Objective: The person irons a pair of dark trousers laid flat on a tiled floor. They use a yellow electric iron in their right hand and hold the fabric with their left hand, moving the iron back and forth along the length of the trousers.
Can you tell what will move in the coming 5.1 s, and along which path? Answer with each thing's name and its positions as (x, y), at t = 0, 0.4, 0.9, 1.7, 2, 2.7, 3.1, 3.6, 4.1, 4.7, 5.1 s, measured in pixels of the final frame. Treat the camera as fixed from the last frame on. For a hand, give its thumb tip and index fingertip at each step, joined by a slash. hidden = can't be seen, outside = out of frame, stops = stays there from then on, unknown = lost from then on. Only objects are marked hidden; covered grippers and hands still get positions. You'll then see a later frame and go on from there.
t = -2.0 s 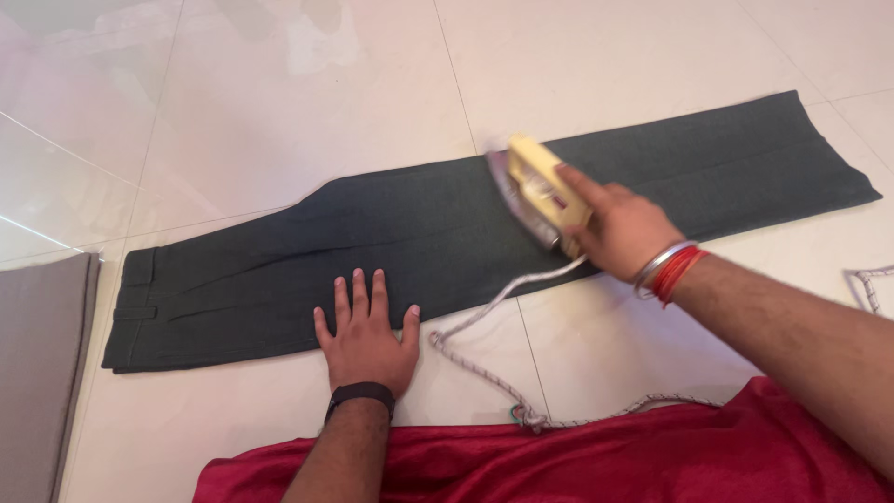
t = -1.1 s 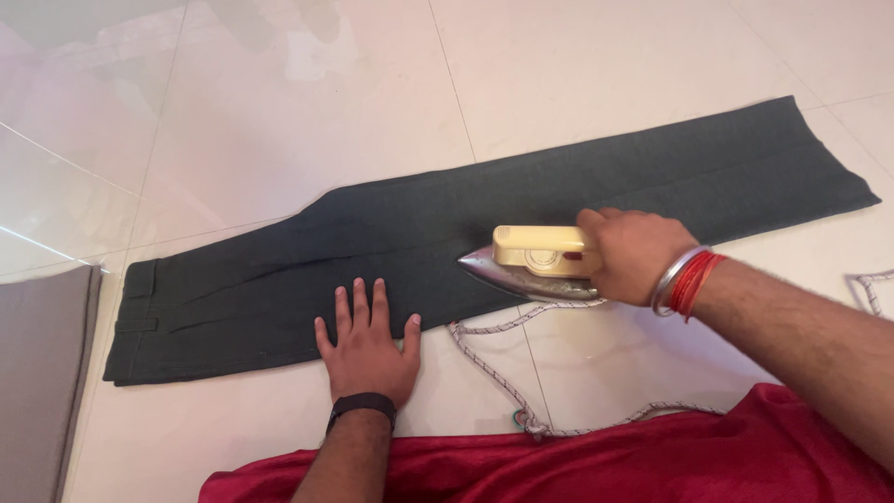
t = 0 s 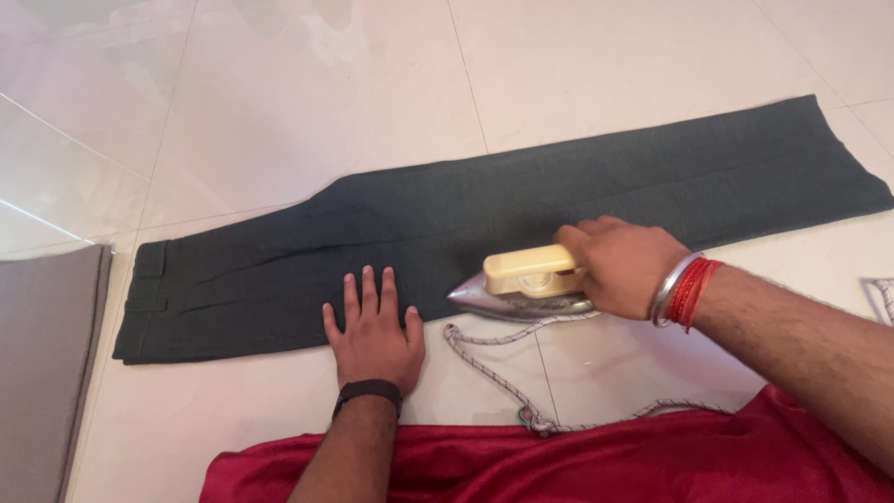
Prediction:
yellow electric iron: (525, 284) (516, 274) (516, 274) (516, 274) (493, 280) (500, 276) (464, 300) (539, 245) (554, 223) (496, 240) (580, 185)
right hand: (580, 277)/(571, 254) (560, 255)/(555, 205) (840, 309)/(841, 289) (520, 276)/(508, 206) (505, 281)/(484, 237) (535, 302)/(476, 215) (493, 325)/(436, 255) (560, 283)/(529, 182) (572, 261)/(550, 161) (521, 266)/(495, 196) (594, 216)/(596, 142)

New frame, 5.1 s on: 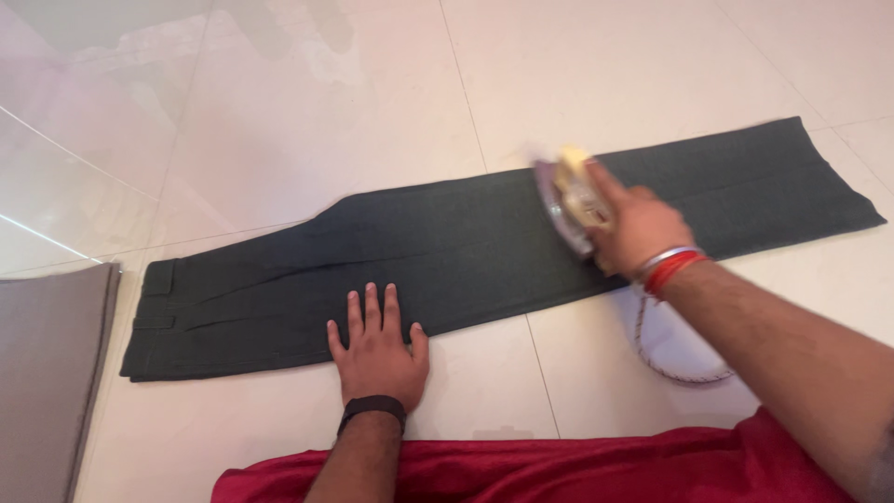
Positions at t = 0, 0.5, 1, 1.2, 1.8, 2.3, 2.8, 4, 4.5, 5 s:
yellow electric iron: (577, 204) (627, 192) (487, 275) (493, 273) (484, 242) (610, 175) (720, 163) (828, 187) (766, 169) (651, 219)
right hand: (591, 233)/(592, 162) (627, 226)/(638, 156) (514, 314)/(483, 244) (529, 317)/(504, 226) (512, 281)/(518, 214) (613, 214)/(656, 176) (717, 196)/(763, 194) (805, 246)/(866, 225) (782, 224)/(841, 201) unknown

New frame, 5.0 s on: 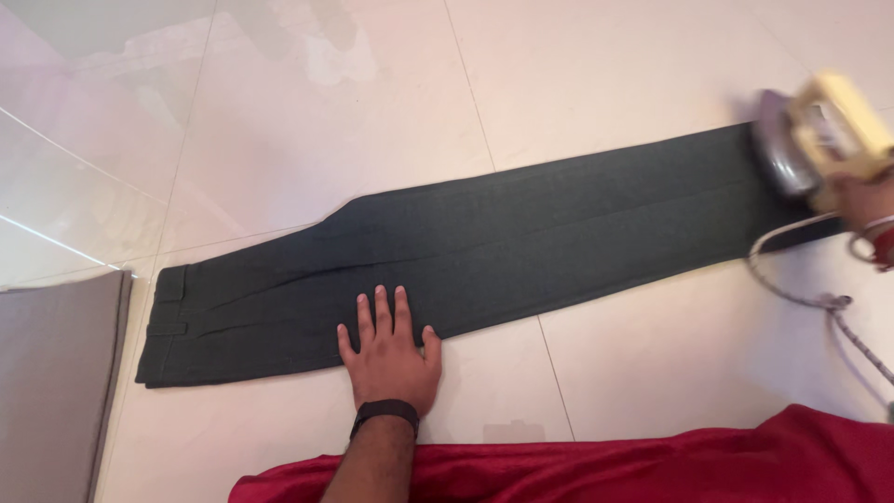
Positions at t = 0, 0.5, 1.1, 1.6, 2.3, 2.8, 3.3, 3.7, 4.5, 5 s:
yellow electric iron: (664, 216) (514, 285) (504, 275) (483, 300) (519, 283) (541, 264) (550, 248) (567, 248) (593, 243) (612, 246)

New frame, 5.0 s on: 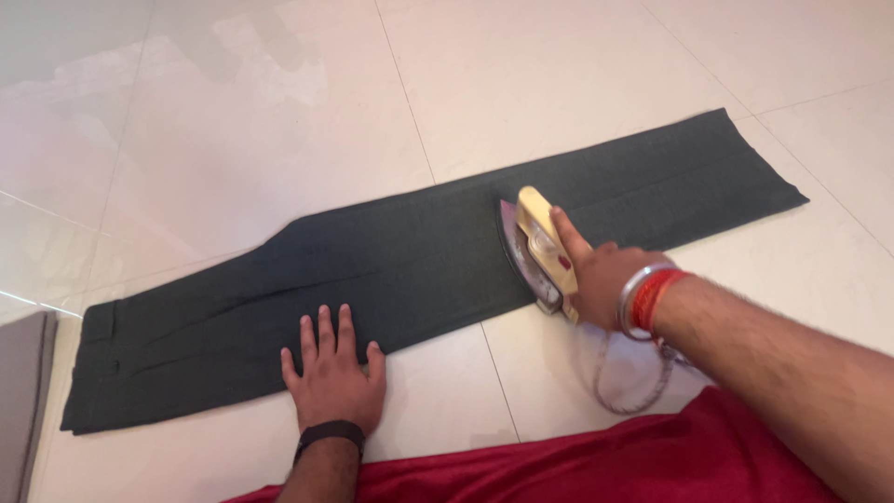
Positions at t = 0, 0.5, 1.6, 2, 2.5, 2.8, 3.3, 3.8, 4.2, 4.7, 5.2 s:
yellow electric iron: (541, 250) (557, 244) (596, 215) (606, 211) (565, 210) (459, 276) (446, 284) (445, 277) (448, 286) (443, 300) (451, 306)
right hand: (566, 299)/(557, 205) (584, 289)/(577, 198) (617, 261)/(624, 172) (629, 257)/(639, 170) (588, 246)/(599, 164) (505, 306)/(481, 228) (493, 321)/(459, 242) (491, 314)/(461, 238) (489, 319)/(456, 245) (498, 315)/(447, 263) (516, 317)/(450, 272)

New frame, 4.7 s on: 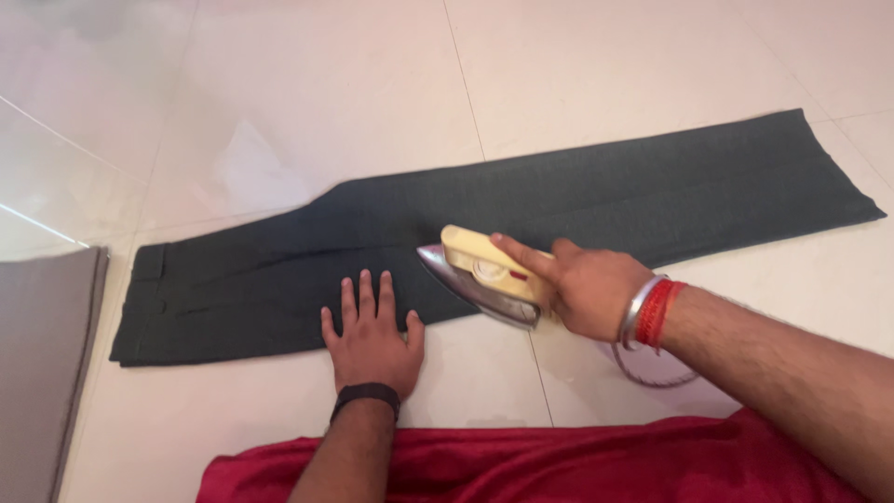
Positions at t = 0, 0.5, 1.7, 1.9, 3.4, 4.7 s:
yellow electric iron: (487, 277) (494, 284) (499, 260) (501, 256) (547, 216) (568, 199)
right hand: (543, 297)/(495, 240) (561, 302)/(496, 249) (554, 279)/(510, 217) (554, 285)/(518, 212) (572, 259)/(567, 176) (591, 248)/(593, 163)

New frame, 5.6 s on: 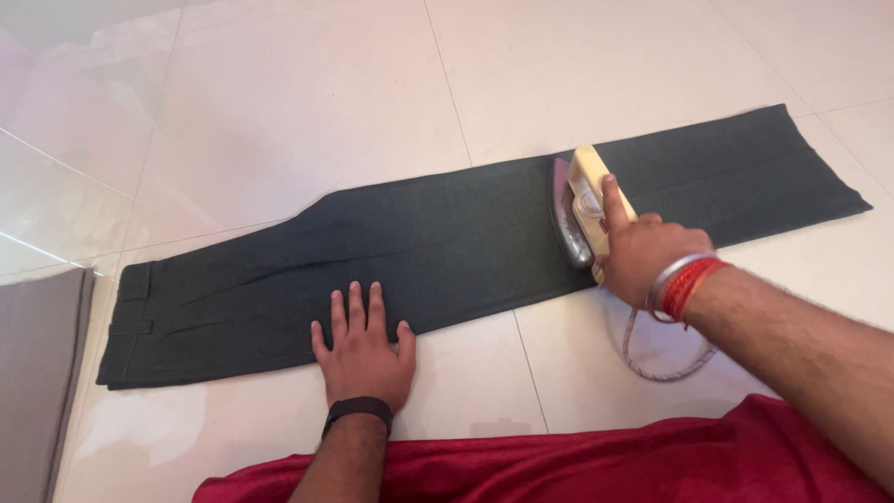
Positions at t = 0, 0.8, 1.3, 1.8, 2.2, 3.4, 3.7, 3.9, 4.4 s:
yellow electric iron: (585, 208) (531, 249) (510, 267) (511, 264) (510, 264) (534, 259) (527, 262) (532, 254) (531, 253)
right hand: (591, 256)/(608, 174) (547, 303)/(533, 216) (542, 324)/(520, 218) (542, 320)/(522, 216) (541, 320)/(522, 216) (559, 308)/(549, 209) (552, 312)/(539, 212) (564, 302)/(542, 205) (552, 306)/(547, 204)

